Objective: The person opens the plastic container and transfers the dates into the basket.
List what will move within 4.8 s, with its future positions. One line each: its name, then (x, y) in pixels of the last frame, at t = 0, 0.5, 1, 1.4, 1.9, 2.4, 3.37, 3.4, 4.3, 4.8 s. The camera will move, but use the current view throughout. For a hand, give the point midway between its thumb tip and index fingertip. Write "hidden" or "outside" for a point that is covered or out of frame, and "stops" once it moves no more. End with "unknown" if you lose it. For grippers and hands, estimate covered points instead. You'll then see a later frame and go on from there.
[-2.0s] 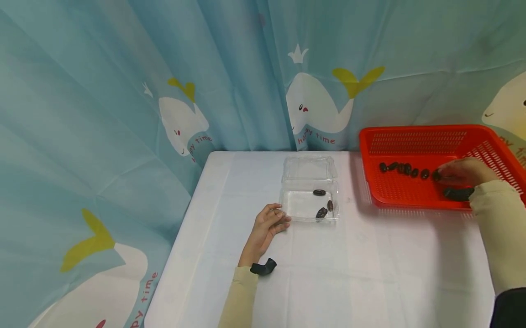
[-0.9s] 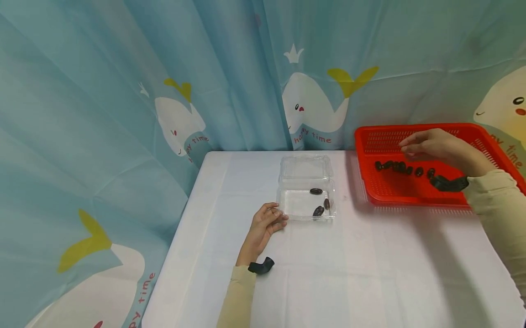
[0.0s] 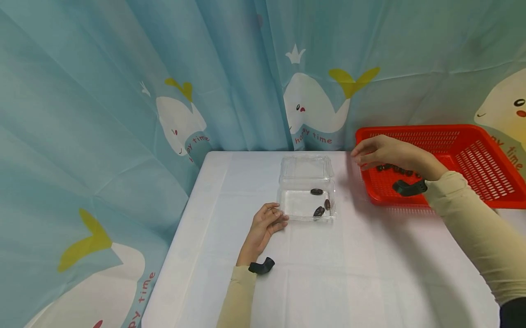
dark brown date: (319, 211) (319, 211) (319, 211) (319, 211) (319, 211) (317, 212) (319, 213) (319, 213) (326, 196) (342, 184)
right hand: (354, 159) (331, 176) (320, 195) (318, 205) (317, 213) (318, 217) (318, 217) (318, 216) (323, 196) (341, 182)

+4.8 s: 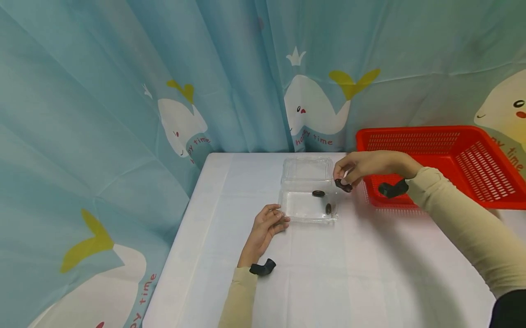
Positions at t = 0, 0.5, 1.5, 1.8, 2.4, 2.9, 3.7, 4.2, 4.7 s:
dark brown date: (343, 185) (365, 170) (383, 169) (383, 173) (384, 180) stops
right hand: (342, 183) (365, 168) (386, 166) (386, 170) (385, 177) (384, 177) (384, 175) (380, 175) (367, 168)

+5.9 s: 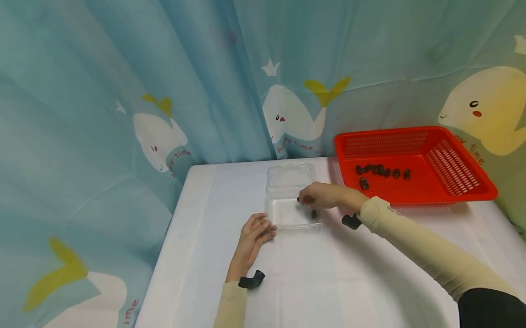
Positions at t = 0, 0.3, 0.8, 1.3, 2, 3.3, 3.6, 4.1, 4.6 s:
dark brown date: (314, 214) (314, 214) (311, 214) (310, 213) hidden (309, 176) (329, 169) (369, 173) (373, 175)
right hand: (306, 207) (308, 215) (312, 219) (312, 218) (299, 213) (310, 173) (331, 165) (367, 170) (373, 170)

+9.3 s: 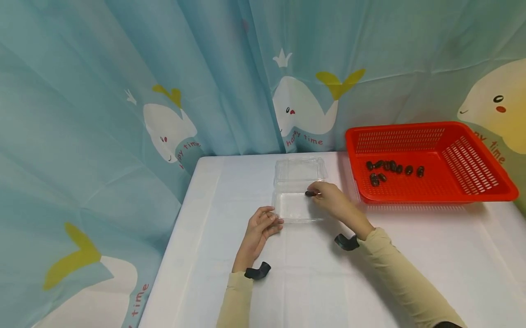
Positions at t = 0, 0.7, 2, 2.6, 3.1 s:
dark brown date: (311, 193) (308, 195) (301, 202) (300, 201) (322, 189)
right hand: (312, 194) (308, 197) (300, 207) (299, 200) (321, 187)

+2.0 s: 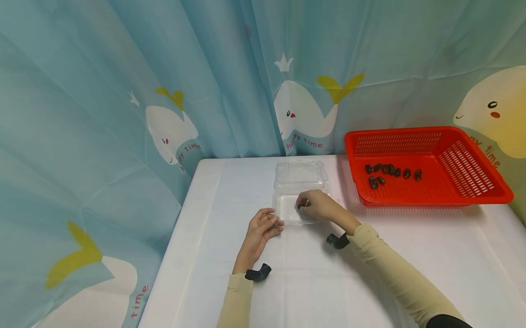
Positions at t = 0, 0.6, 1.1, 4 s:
dark brown date: (301, 204) (300, 203) (322, 190) (388, 178)
right hand: (300, 209) (300, 201) (321, 188) unknown

